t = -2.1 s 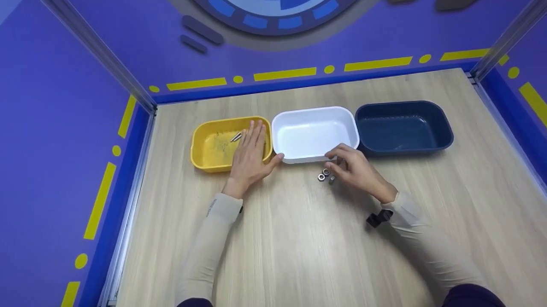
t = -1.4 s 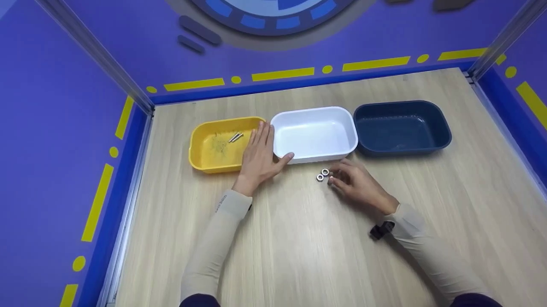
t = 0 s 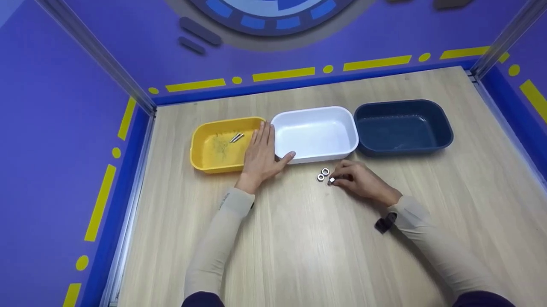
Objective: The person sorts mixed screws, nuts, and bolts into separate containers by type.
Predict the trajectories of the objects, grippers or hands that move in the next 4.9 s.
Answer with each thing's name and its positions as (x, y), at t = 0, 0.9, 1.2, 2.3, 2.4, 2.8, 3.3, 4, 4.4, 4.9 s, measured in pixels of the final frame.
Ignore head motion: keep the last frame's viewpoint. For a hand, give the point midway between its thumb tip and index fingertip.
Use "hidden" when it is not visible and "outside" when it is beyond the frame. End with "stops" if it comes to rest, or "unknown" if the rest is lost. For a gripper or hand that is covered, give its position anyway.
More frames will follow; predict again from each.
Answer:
silver hex nut: (332, 181) (331, 172) (327, 165) (311, 136) (310, 135) (311, 130) stops
right hand: (334, 184) (335, 177) (332, 169) (318, 139) (316, 138) (314, 136) (317, 136) (325, 143) (328, 149) (333, 156)

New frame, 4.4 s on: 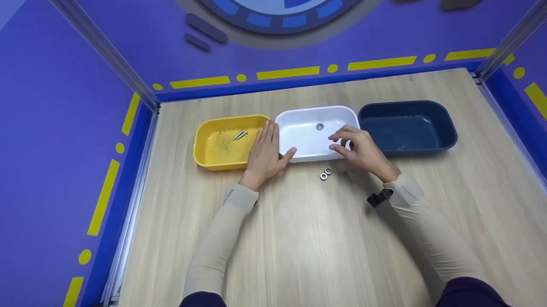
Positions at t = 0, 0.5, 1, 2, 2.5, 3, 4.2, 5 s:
right hand: (332, 148) (336, 155) (337, 160) (334, 174) (330, 175) stops

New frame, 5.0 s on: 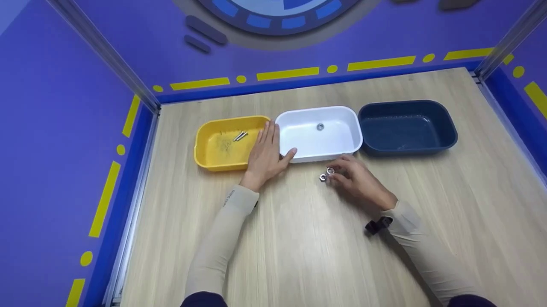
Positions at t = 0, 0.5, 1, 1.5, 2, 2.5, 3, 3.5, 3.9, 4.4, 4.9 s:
silver hex nut: (330, 171) (327, 160) (322, 151) (321, 140) (320, 133) (319, 129) (314, 123) (312, 123) (319, 133) stops
right hand: (330, 176) (327, 166) (323, 156) (322, 146) (320, 138) (319, 134) (316, 129) (313, 127) (315, 126) stops

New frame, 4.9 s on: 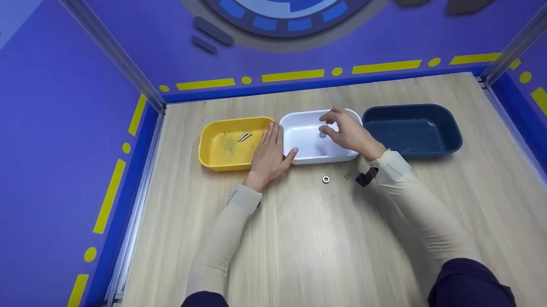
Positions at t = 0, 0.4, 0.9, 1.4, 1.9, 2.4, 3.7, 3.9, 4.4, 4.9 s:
right hand: (322, 130) (324, 136) (327, 140) (330, 147) (332, 156) (333, 167) (328, 180) (328, 182) stops

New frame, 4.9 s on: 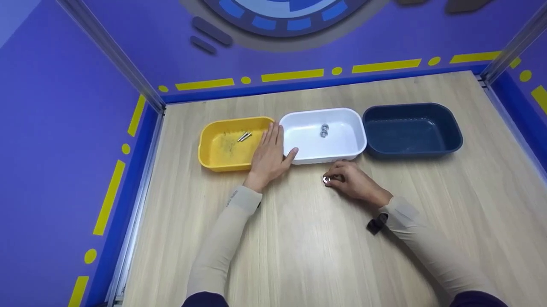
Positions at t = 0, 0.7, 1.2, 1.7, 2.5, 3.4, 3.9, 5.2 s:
silver hex nut: (327, 179) (327, 178) (325, 176) (322, 172) (320, 157) (317, 139) (317, 132) (316, 129)
right hand: (327, 184) (327, 183) (326, 182) (323, 177) (321, 162) (317, 144) (318, 137) (319, 133)

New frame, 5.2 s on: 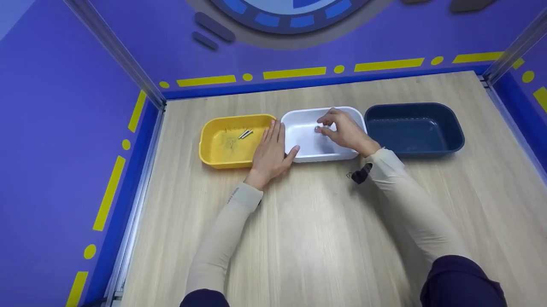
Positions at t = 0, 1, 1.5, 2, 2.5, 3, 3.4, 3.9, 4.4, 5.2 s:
right hand: (321, 131) (327, 130) (337, 130) (350, 129) (383, 125) (406, 126) (415, 129) (428, 130) (443, 134) (453, 136)

